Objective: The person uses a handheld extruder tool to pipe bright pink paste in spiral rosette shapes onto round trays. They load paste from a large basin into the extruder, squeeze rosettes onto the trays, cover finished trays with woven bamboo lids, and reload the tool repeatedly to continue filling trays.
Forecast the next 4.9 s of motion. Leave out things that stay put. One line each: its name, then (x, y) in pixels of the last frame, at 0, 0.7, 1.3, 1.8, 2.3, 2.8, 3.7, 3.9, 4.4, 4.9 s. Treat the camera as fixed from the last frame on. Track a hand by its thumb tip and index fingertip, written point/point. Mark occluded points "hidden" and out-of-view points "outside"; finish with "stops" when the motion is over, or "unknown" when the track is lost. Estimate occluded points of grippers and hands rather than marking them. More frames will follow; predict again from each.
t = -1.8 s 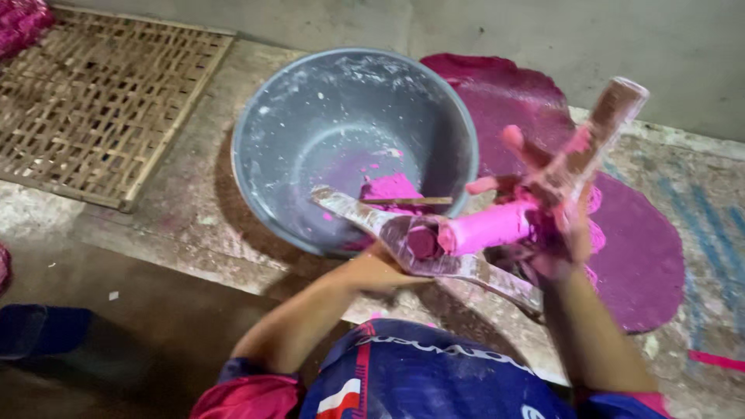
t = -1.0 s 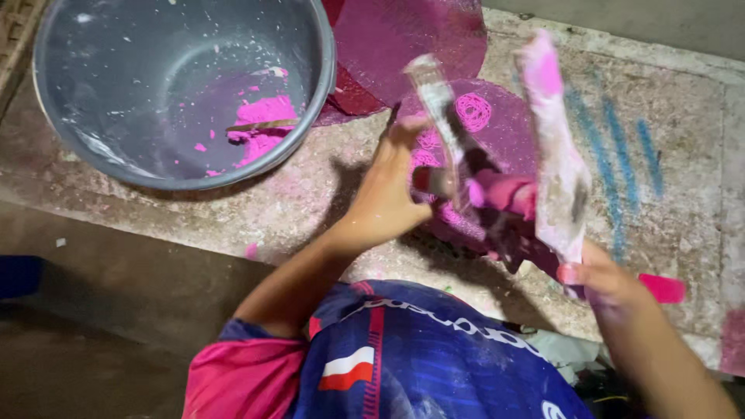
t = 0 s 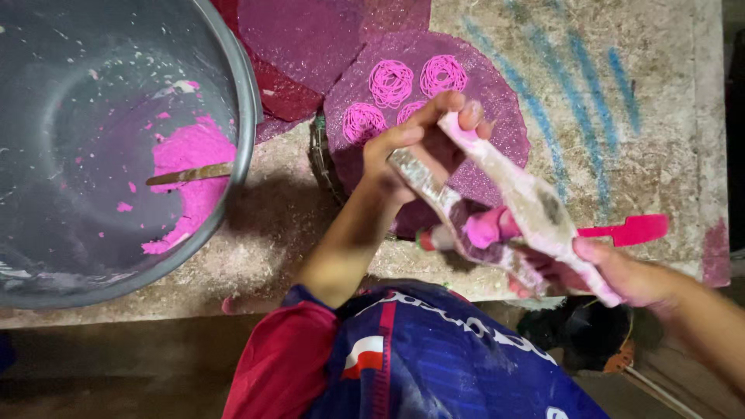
wooden extruder barrel with handles and nozzle: (469, 230) (464, 189) (457, 178) (475, 158) (497, 177) (493, 145) (490, 125) (510, 122) (497, 99) (492, 89)
wooden extruder plunger with handles: (538, 214) (509, 166) (501, 157) (523, 153) (544, 152) (533, 121) (531, 111) (557, 113) (534, 74) (522, 68)
left hand: (404, 126)/(455, 104) (376, 91)/(405, 94) (386, 72)/(425, 77) (415, 189)/(409, 137) (413, 45)/(467, 61) (415, 29)/(442, 48) (446, 98)/(464, 119) (452, 128)/(451, 104) outside outside/(439, 3)
right hand: (569, 237)/(516, 250) (545, 201)/(524, 229) (539, 191)/(515, 211) (556, 187)/(525, 196) (575, 185)/(536, 213) (561, 153)/(554, 187) (564, 144)/(551, 168) (584, 144)/(559, 166) (565, 104)/(550, 144) (555, 94)/(548, 130)

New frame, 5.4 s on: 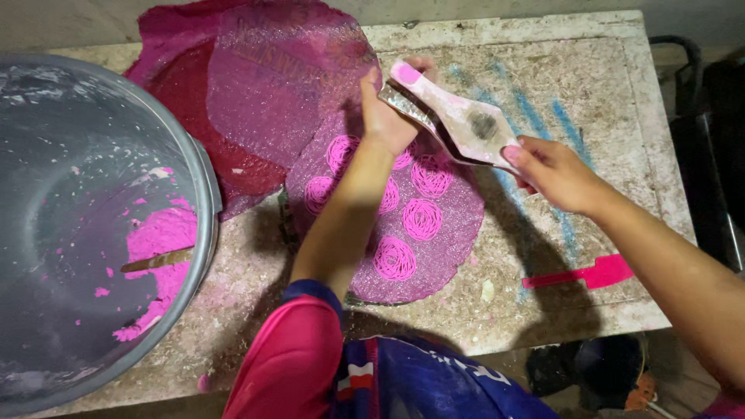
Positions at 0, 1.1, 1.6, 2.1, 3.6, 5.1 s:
wooden extruder barrel with handles and nozzle: (452, 143) (461, 196) (467, 196) (479, 177) (595, 230) outside
wooden extruder plunger with handles: (478, 127) (490, 184) (494, 181) (506, 163) (622, 237) (140, 356)
round purple mesh sheet: (291, 79) (291, 79) (291, 79) (291, 79) (351, 119) (395, 192)
left hand: (383, 70)/(414, 74) (385, 108)/(409, 136) (387, 109)/(410, 135) (437, 131)/(459, 151) (352, 162)/(356, 146) (5, 412)/(37, 372)
right hand: (510, 147)/(516, 174) (526, 209)/(528, 225) (526, 201)/(534, 217) (535, 187)/(550, 208) (620, 282)/(573, 265) (164, 343)/(165, 310)

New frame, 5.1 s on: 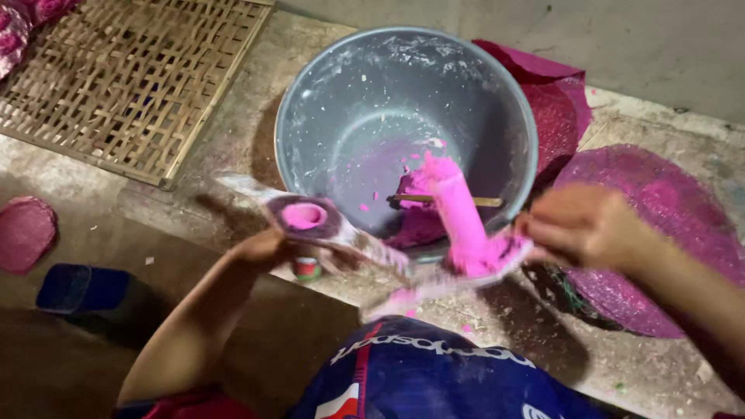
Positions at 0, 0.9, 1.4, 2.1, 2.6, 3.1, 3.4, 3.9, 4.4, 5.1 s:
wooden extruder barrel with handles and nozzle: (304, 219) (340, 198) (344, 196) (378, 187) (345, 160) (356, 144) (384, 177) (376, 174) (379, 171) (360, 141)
wooden extruder plunger with handles: (480, 258) (368, 133) (371, 130) (421, 140) (377, 89) (375, 76) (431, 126) (429, 131) (430, 124) (387, 64)
flat wooden stick: (445, 200) (430, 190) (436, 233) (407, 180) (395, 162) (400, 171) (424, 169) (402, 170) (398, 172) (426, 155)
left hand: (329, 257)/(349, 242) (371, 195)/(358, 169) (374, 190)/(361, 169) (390, 197)/(390, 166) (363, 160)/(347, 119) (367, 147)/(333, 90) (382, 174)/(380, 130) (382, 184)/(391, 152) (381, 183)/(383, 124) (369, 146)/(338, 81)
right hand: (518, 255)/(526, 232) (465, 219)/(465, 219) (454, 250)/(430, 240) (440, 191)/(433, 179) (422, 191)/(408, 156) (428, 189)/(419, 160) (444, 177)/(435, 166) (460, 185)/(454, 175) (436, 187)/(418, 163) (446, 192)/(436, 168)

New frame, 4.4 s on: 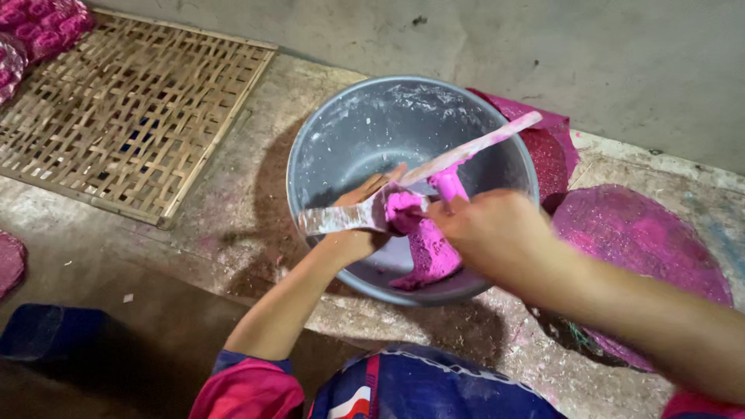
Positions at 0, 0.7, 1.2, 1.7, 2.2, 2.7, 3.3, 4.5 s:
wooden extruder barrel with handles and nozzle: (395, 209) (376, 182) (340, 166) (491, 285) (592, 322) (600, 343) (588, 313) (588, 281)
wooden extruder plunger with handles: (442, 166) (401, 112) (381, 112) (625, 297) (682, 335) (660, 337) (633, 306) (635, 292)
flat wooden stick: (421, 213) (433, 193) (441, 228) (434, 222) stops
left hand: (395, 221)/(400, 167) (383, 185)/(357, 127) (368, 192)/(366, 178) (504, 312)/(507, 284) (595, 343)/(613, 313) (559, 261)/(609, 231) (539, 221)/(557, 229) (537, 275)/(537, 270)
right hand: (460, 227)/(441, 205) (455, 228)/(443, 205) (463, 224)/(460, 204) (622, 303)/(610, 235) (693, 369)/(702, 300) (686, 373)/(636, 383) (671, 339)/(638, 365) (676, 319)/(638, 321)

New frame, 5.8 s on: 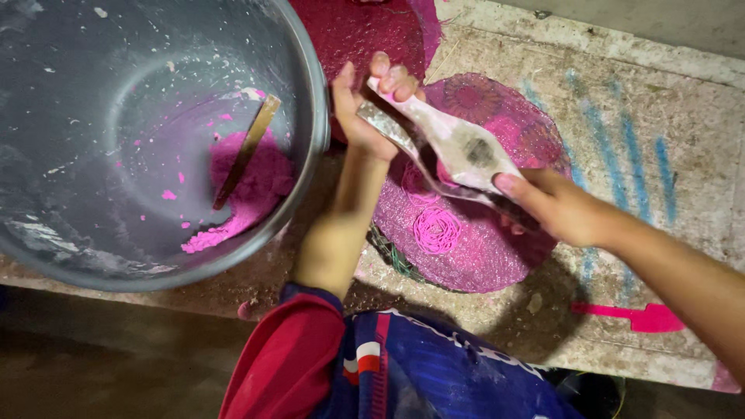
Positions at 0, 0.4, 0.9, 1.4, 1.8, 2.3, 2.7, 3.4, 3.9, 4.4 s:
wooden extruder barrel with handles and nozzle: (435, 169) (448, 148) (461, 145) (442, 109) (442, 95) (456, 83) (461, 63) (485, 85) (481, 86) (503, 68)
wooden extruder plunger with handles: (471, 151) (483, 135) (500, 131) (475, 90) (472, 75) (487, 66) (492, 56) (517, 71) (511, 70) (531, 57)
left hand: (347, 62)/(375, 77) (384, 64)/(419, 75) (408, 140)/(411, 114) (356, 3)/(390, 24) outside/(388, 19) (381, 11)/(417, 16) (398, 66)/(415, 72) outside/(437, 10) outside/(432, 11) (454, 17)/(480, 44)
right hand: (503, 177)/(502, 204) (516, 160)/(511, 179) (531, 160)/(510, 180) (511, 112)/(508, 149) (508, 95)/(510, 128) (521, 84)/(522, 113) (519, 82)/(522, 110) (548, 93)/(544, 114) (546, 86)/(542, 114) (562, 79)/(564, 112)

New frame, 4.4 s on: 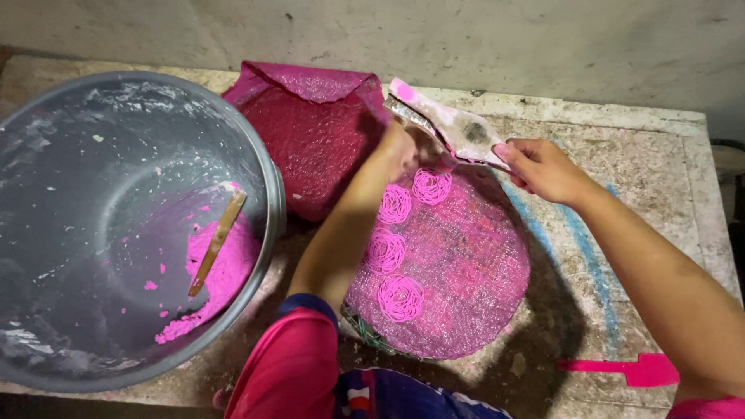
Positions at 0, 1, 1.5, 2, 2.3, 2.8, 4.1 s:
wooden extruder barrel with handles and nozzle: (447, 144) (422, 269) outside (45, 252) (172, 274) (156, 296) (107, 279)
wooden extruder plunger with handles: (469, 133) (437, 244) outside (157, 397) (142, 296) (233, 250) (124, 197)
left hand: (403, 106)/(430, 123) (279, 351)/(343, 278) outside/(201, 392) (77, 293)/(110, 278) (176, 311)/(197, 299) (176, 332)/(187, 326) (145, 284)/(142, 270)
right hand: (498, 149)/(510, 176) (445, 290)/(416, 351) outside/(243, 405) (196, 389)/(207, 355) (184, 271)/(153, 255) (136, 394)/(100, 394) (117, 303)/(99, 290)

